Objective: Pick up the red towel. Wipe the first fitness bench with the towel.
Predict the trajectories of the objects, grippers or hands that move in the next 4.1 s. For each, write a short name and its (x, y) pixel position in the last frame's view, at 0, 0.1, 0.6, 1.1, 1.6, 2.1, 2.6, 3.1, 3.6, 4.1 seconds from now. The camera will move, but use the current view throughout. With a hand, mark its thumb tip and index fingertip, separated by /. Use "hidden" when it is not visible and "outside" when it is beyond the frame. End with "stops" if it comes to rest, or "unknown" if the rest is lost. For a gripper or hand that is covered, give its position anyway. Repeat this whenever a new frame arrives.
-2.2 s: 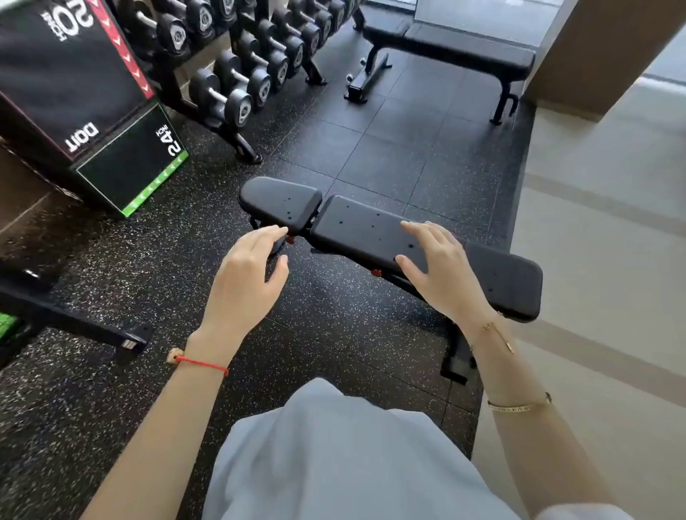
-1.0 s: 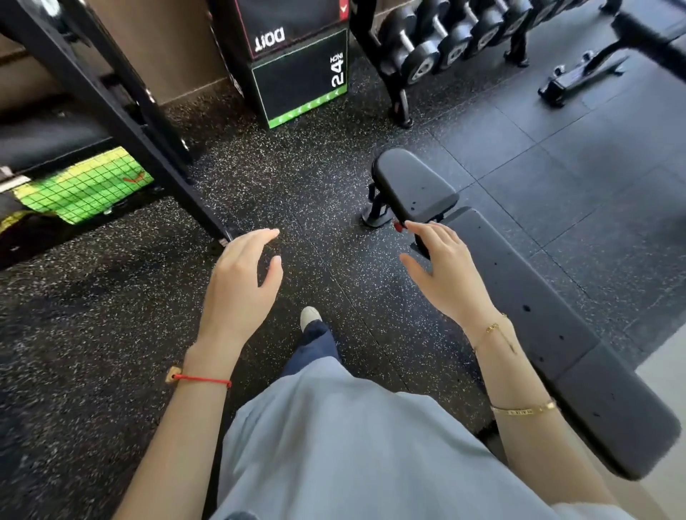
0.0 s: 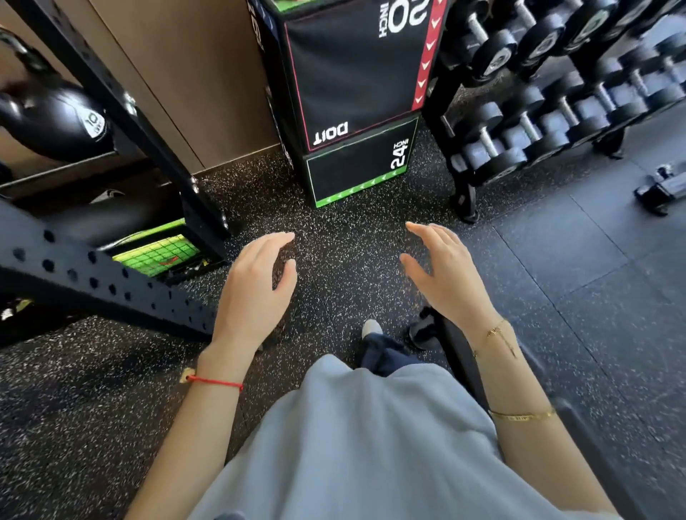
red towel: hidden outside outside outside outside outside outside outside outside (344, 8)
left hand: (288, 261)/(290, 235) (301, 213)/(301, 190) (303, 89)/(302, 73) outside outside (279, 3)/outside (280, 3)/outside (283, 0)/outside outside outside
right hand: (404, 255)/(411, 225) (408, 207)/(413, 179) (387, 85)/(389, 69) outside outside outside outside outside outside outside

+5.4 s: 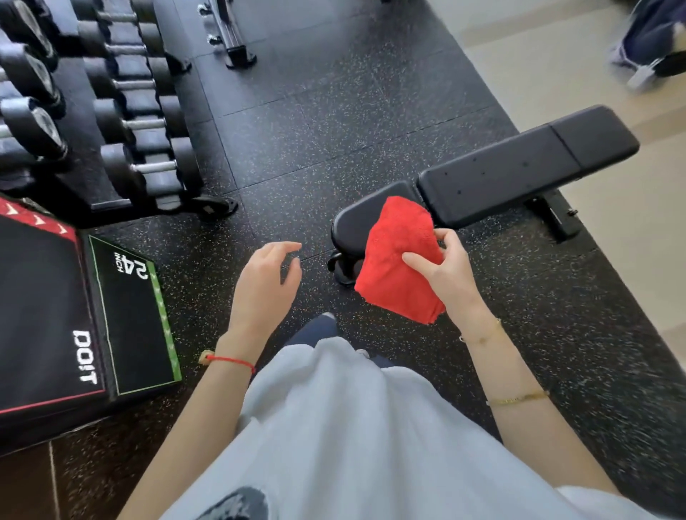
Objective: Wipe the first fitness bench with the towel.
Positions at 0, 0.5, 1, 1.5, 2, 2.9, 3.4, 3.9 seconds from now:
red towel: (400, 259) (412, 197) (419, 172) (402, 197) (392, 212) (399, 220) (391, 227) (392, 229)
left hand: (294, 261)/(297, 247) (336, 204)/(336, 196) (354, 187)/(353, 179) (362, 212)/(360, 206) (356, 226)/(354, 218) (354, 228)/(350, 221) (351, 234)/(347, 225) (352, 234)/(347, 225)
right hand: (404, 255)/(423, 236) (412, 197)/(424, 182) (417, 174)/(424, 162) (399, 199)/(402, 188) (390, 212)/(390, 190) (389, 230)/(379, 215) (383, 237)/(370, 224) (383, 239)/(371, 225)

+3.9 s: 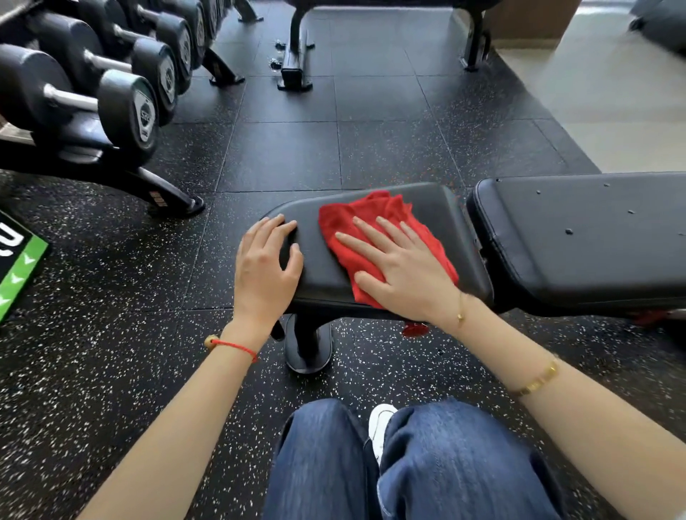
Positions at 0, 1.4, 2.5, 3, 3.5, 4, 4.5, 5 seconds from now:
red towel: (383, 247) (376, 217) (425, 208) (416, 212) (422, 245) (414, 260) (412, 222) (422, 211)
left hand: (291, 246)/(290, 225) (265, 249)/(268, 233) (302, 247)/(304, 232) stops
right hand: (357, 274)/(339, 235) (337, 228)/(330, 196) (397, 212)/(394, 183) (390, 219)/(382, 189) (400, 263)/(388, 225) (384, 281)/(370, 238) (374, 240)/(371, 202) (381, 216)/(383, 183)

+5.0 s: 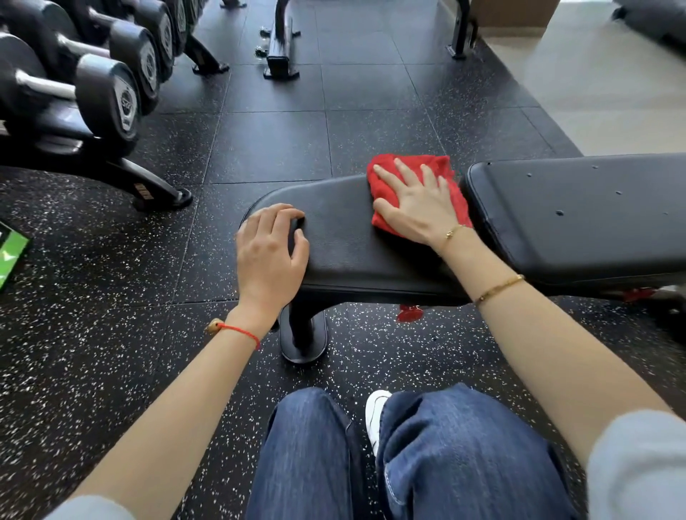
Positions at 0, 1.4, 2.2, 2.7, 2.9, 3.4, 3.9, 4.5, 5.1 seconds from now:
red towel: (416, 195) (394, 202) (398, 229) (402, 192) (374, 224) (395, 203) (418, 198) (427, 201) (430, 225)
right hand: (376, 200)/(377, 167) (361, 211)/(350, 181) (373, 245)/(354, 211) (369, 194)/(358, 168) (354, 243)/(331, 211) (366, 210)/(351, 182) (389, 198)/(380, 172) (402, 201)/(393, 176) (418, 232)/(403, 202)

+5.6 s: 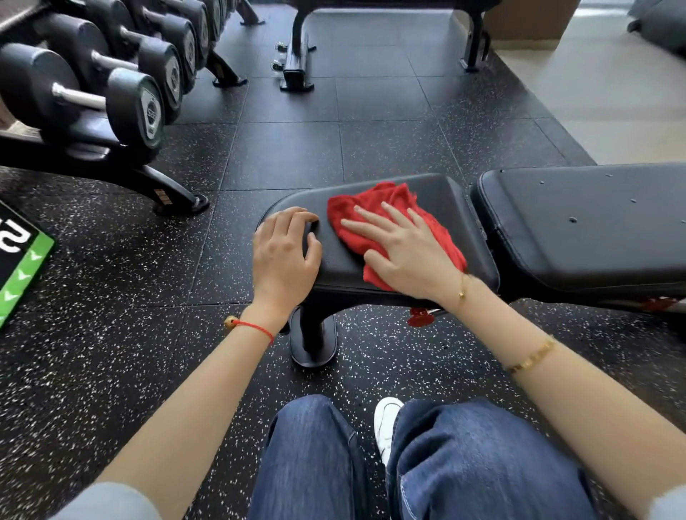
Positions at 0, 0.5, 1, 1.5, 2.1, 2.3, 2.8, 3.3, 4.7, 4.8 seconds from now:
red towel: (390, 233) (369, 216) (422, 204) (439, 235) (486, 219) (541, 228) (583, 240) (577, 222) (545, 196) (546, 212)
left hand: (310, 237)/(312, 222) (302, 246)/(296, 225) (323, 234)/(319, 215) (367, 233)/(365, 214) (372, 230)/(374, 217) (421, 225)/(421, 210) (470, 240)/(465, 229) (470, 241)/(465, 229) (478, 241)/(475, 225) (477, 243)/(474, 225)
right hand: (365, 251)/(344, 221) (342, 229)/(320, 204) (391, 209)/(380, 181) (413, 256)/(413, 210) (477, 230)/(466, 204) (528, 236)/(523, 208) (541, 237)/(546, 207) (547, 221)/(540, 193) (520, 201)/(501, 175) (522, 225)/(499, 198)

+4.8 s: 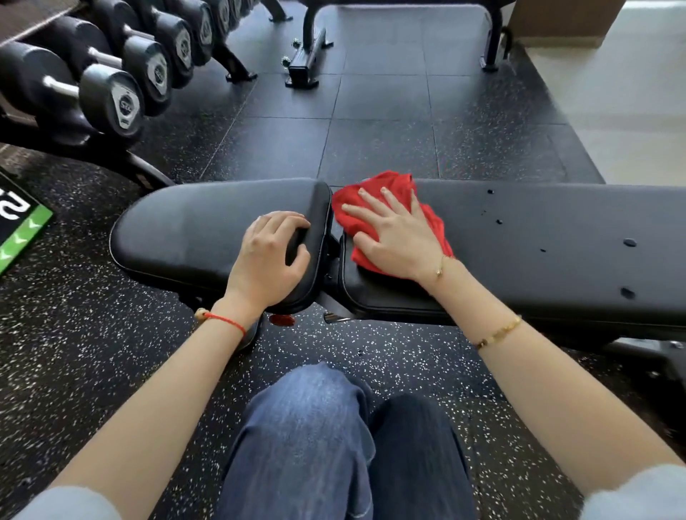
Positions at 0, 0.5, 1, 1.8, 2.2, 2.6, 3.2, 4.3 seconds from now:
red towel: (388, 223) (415, 208) (442, 212) (439, 217) (467, 226) (397, 244) (421, 240) (529, 213)
left hand: (301, 247)/(305, 229) (300, 248)/(305, 230) (299, 248)/(304, 229) (302, 249)/(305, 229) (302, 249)/(305, 229) (302, 248)/(305, 230) (302, 248)/(305, 228) (394, 245)/(397, 227)
right hand: (355, 234)/(343, 204) (381, 213)/(374, 185) (412, 213)/(406, 185) (404, 224)/(397, 192) (436, 229)/(430, 200) (364, 259)/(349, 227) (388, 250)/(378, 214) (495, 205)/(491, 179)

